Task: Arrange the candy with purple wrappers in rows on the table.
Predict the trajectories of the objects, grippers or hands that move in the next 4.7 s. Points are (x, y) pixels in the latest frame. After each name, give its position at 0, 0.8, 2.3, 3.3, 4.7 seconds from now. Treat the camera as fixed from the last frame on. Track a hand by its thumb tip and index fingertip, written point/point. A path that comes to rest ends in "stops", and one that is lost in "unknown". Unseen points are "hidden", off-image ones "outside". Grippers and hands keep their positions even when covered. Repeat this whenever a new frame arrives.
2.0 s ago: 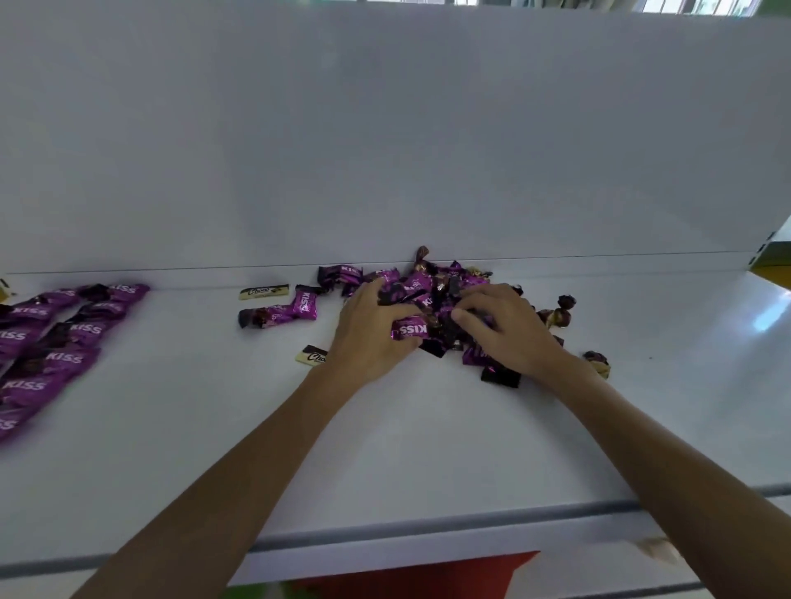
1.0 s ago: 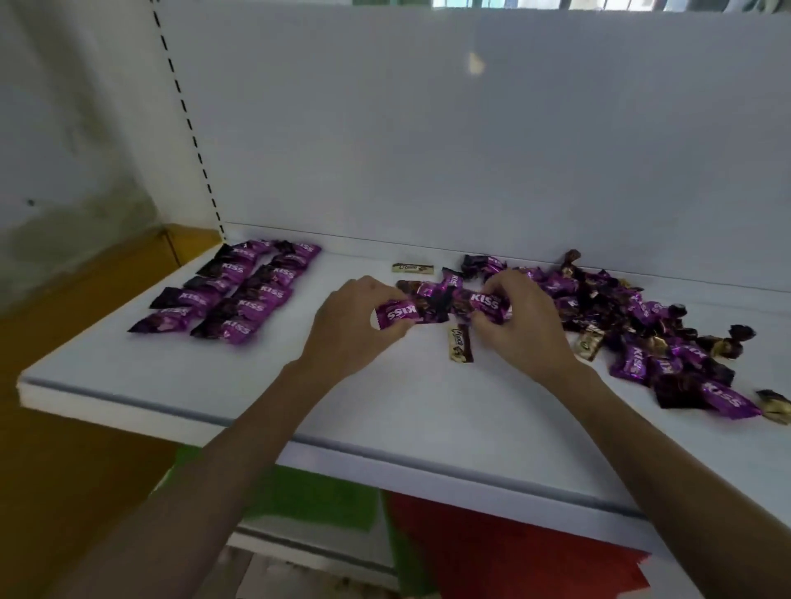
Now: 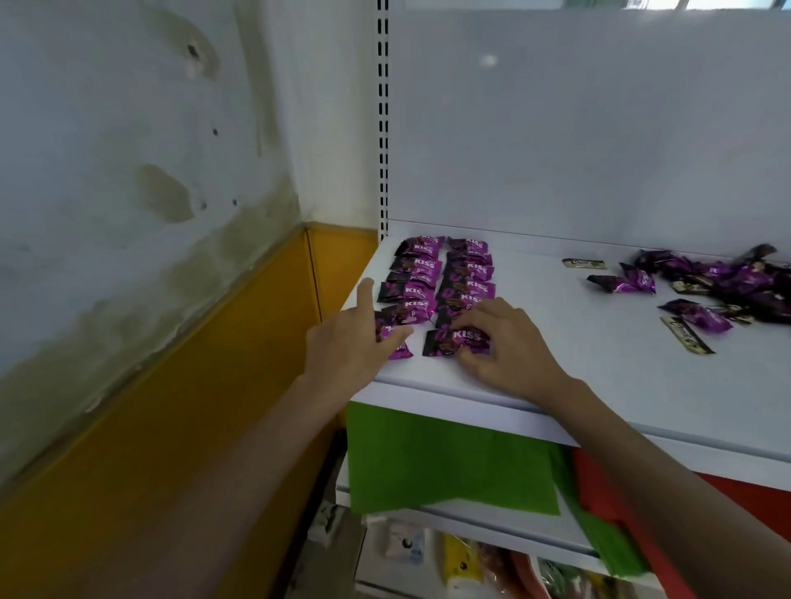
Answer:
purple KISS candy: (393, 342) (406, 334) hidden (409, 329) (409, 329)
purple KISS candy: (457, 341) (461, 342) (475, 341) stops
purple KISS candy: hidden hidden (714, 320) (622, 277) (533, 251)
purple KISS candy: hidden hidden outside (652, 267) (569, 257)
left hand: (409, 317)/(367, 274) (399, 335)/(409, 318) (701, 322)/(715, 299) (628, 284)/(617, 261) (533, 255)/(535, 240)
right hand: (458, 347)/(453, 331) (464, 352)/(462, 338) outside (650, 273)/(656, 230) (577, 260)/(572, 258)

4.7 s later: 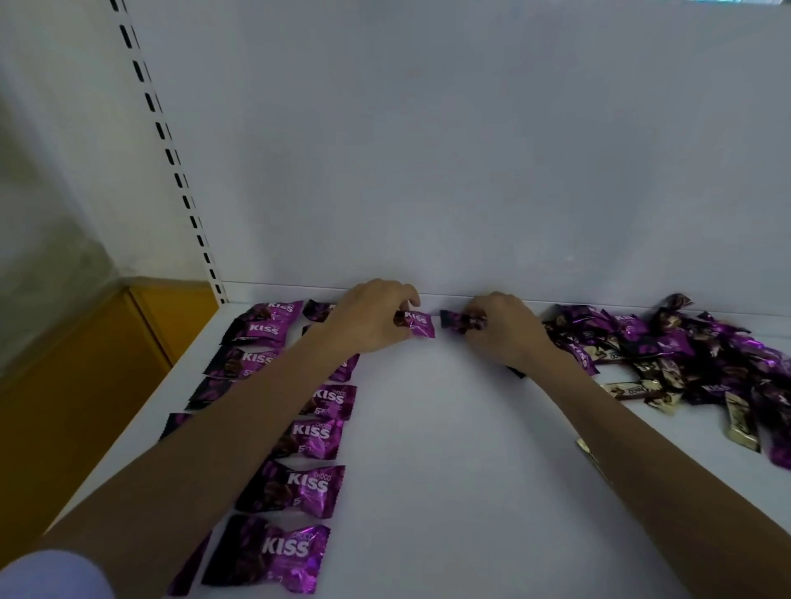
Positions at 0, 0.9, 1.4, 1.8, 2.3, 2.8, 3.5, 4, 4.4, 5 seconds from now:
purple KISS candy: hidden hidden (542, 355) (552, 366) (456, 348) (415, 353) stops
purple KISS candy: hidden hidden (587, 323) (596, 324) (524, 327) (471, 349) (463, 349) (467, 354) stops
left hand: (414, 327)/(418, 303) (460, 311)/(453, 287) (552, 360)/(536, 332) (556, 366)/(548, 346) (457, 354)/(450, 325) (415, 355)/(413, 335) (414, 344)/(410, 328) (505, 343)/(498, 314) (716, 387)/(710, 356) outside
right hand: (470, 328)/(466, 322) (515, 308)/(505, 290) (597, 333)/(592, 306) (609, 335)/(594, 311) (532, 341)/(524, 309) (476, 357)/(469, 341) (466, 354)/(459, 324) (550, 331)/(542, 300) (782, 353)/(766, 318) outside

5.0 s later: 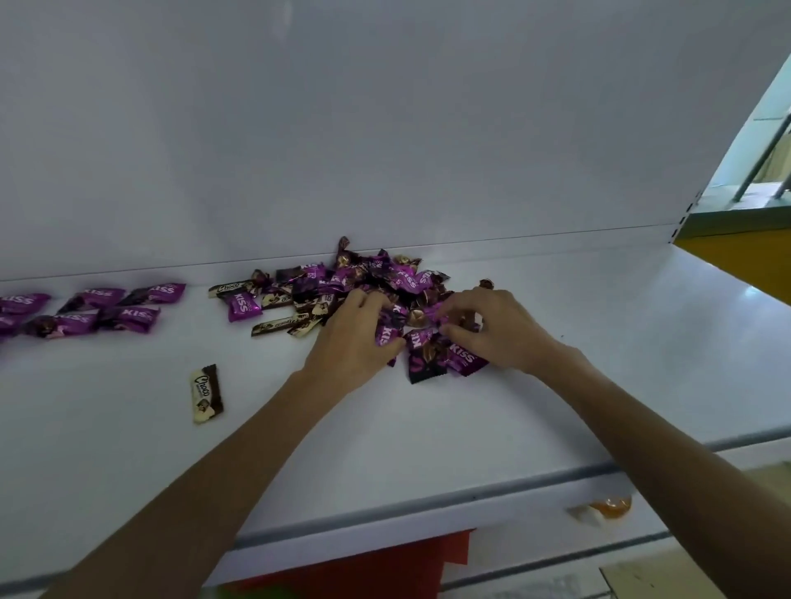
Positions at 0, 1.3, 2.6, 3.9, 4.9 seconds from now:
purple KISS candy: (389, 329) (363, 357) (272, 341) (47, 348) (39, 352)
purple KISS candy: (442, 316) (434, 323) (355, 324) (114, 346) (112, 346)
left hand: (406, 337)/(392, 300) (349, 349)/(378, 328) (276, 353)/(268, 318) (29, 366)/(42, 333) (245, 319)/(259, 297)
right hand: (437, 327)/(433, 319) (423, 324)/(406, 319) (357, 343)/(351, 314) (105, 349)/(105, 326) (313, 311)/(310, 283)

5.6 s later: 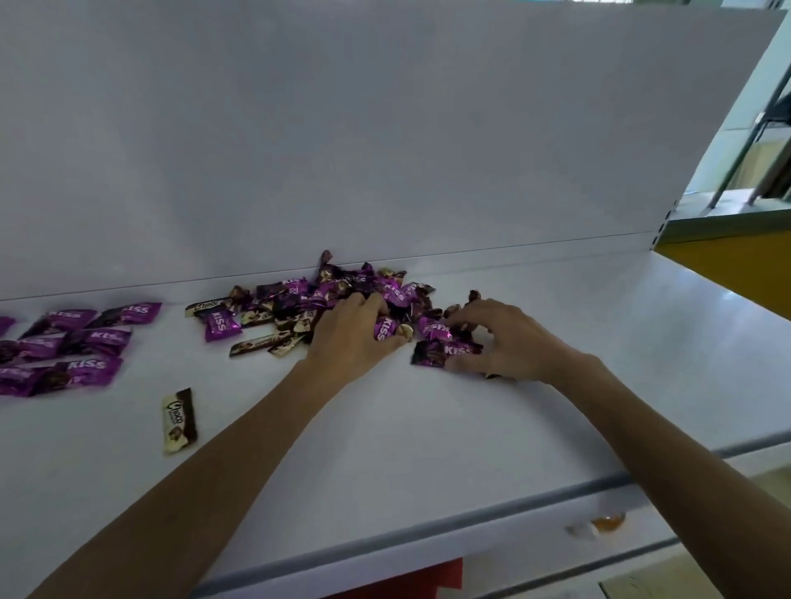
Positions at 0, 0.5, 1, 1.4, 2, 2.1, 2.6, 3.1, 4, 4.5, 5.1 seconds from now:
purple KISS candy: (386, 327) (386, 314) (349, 326) (307, 332) (282, 338) (261, 345) (41, 399) outside outside outside outside
purple KISS candy: (445, 353) (443, 330) (428, 317) (391, 326) (372, 325) (356, 328) (166, 369) (68, 413) (69, 401) (72, 398) (33, 399)
left hand: (408, 331)/(385, 304) (370, 312)/(387, 292) (363, 336)/(363, 299) (321, 325)/(319, 300) (304, 336)/(287, 284) (277, 346)/(273, 290) (37, 407)/(45, 352) outside outside outside outside
right hand: (445, 358)/(441, 326) (447, 342)/(435, 316) (429, 331)/(412, 295) (382, 340)/(370, 308) (363, 344)/(354, 306) (348, 347)/(337, 309) (159, 393)/(150, 357) (34, 435)/(55, 392) (40, 410)/(41, 392) (35, 405)/(40, 389) outside

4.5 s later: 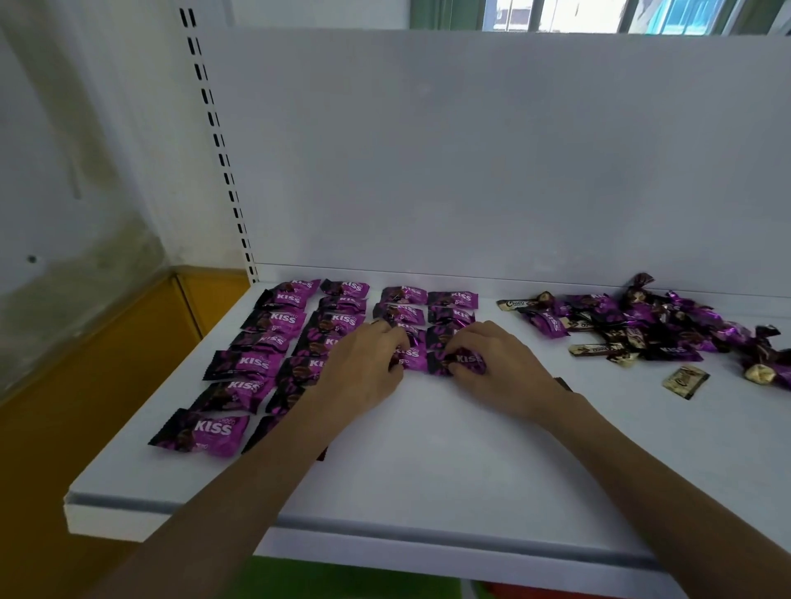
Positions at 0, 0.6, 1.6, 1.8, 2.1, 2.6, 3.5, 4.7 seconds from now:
purple KISS candy: (413, 336) (413, 336) (413, 336) (413, 336) (405, 340) (406, 328) (395, 327) (395, 327)
purple KISS candy: (410, 357) (393, 360) (397, 374) (399, 374) (407, 378) (407, 378) (400, 346) (378, 348)
purple KISS candy: (457, 362) (442, 357) (439, 365) (439, 365) (439, 365) (439, 365) (452, 352) (450, 350)
left hand: (401, 353)/(409, 336) (323, 330)/(348, 314) (375, 368)/(391, 349) (384, 366)/(395, 342) (407, 356)/(409, 331) (413, 349)/(413, 319) (407, 376)/(408, 338) (554, 329)/(555, 305)
right hand: (452, 363)/(444, 350) (426, 359)/(418, 335) (437, 342)/(437, 336) (434, 344)/(433, 334) (443, 337)/(440, 337) (443, 334)/(441, 330) (455, 346)/(450, 332) (633, 325)/(625, 298)

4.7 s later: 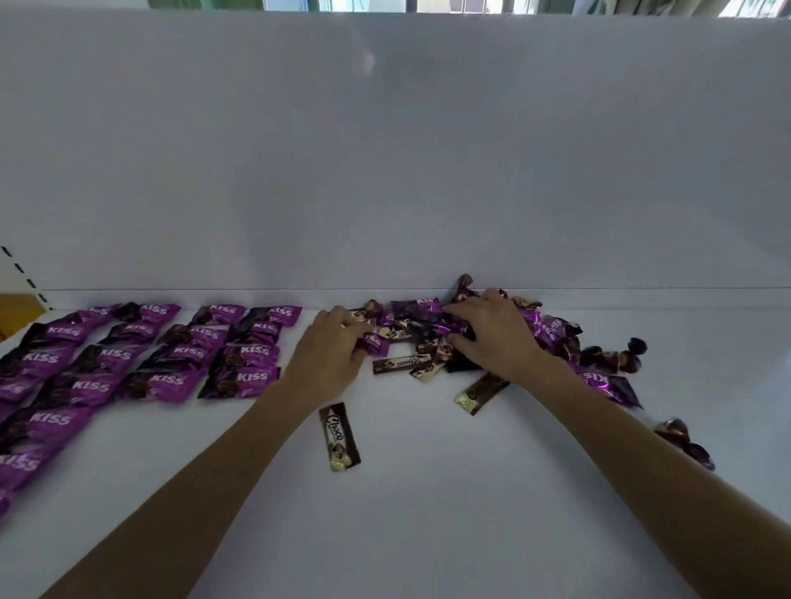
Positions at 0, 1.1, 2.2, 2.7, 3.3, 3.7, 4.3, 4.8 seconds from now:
purple KISS candy: (373, 343) (159, 374) (179, 409) (184, 405) (167, 403) (134, 416) stops
purple KISS candy: (452, 326) (252, 361) (230, 427) (225, 415) stops
left hand: (364, 345)/(371, 316) (159, 393)/(162, 359) (152, 417)/(168, 388) (149, 410)/(166, 381) (145, 416)/(153, 380) (299, 400)/(307, 366) (496, 361)/(489, 335) (491, 352)/(483, 326)
right hand: (446, 332)/(445, 303) (249, 384)/(250, 342) (227, 398)/(243, 398) (209, 422)/(214, 387) (206, 416)/(219, 378) (375, 368)/(377, 335) (533, 335)/(533, 312) (551, 343)/(539, 313)

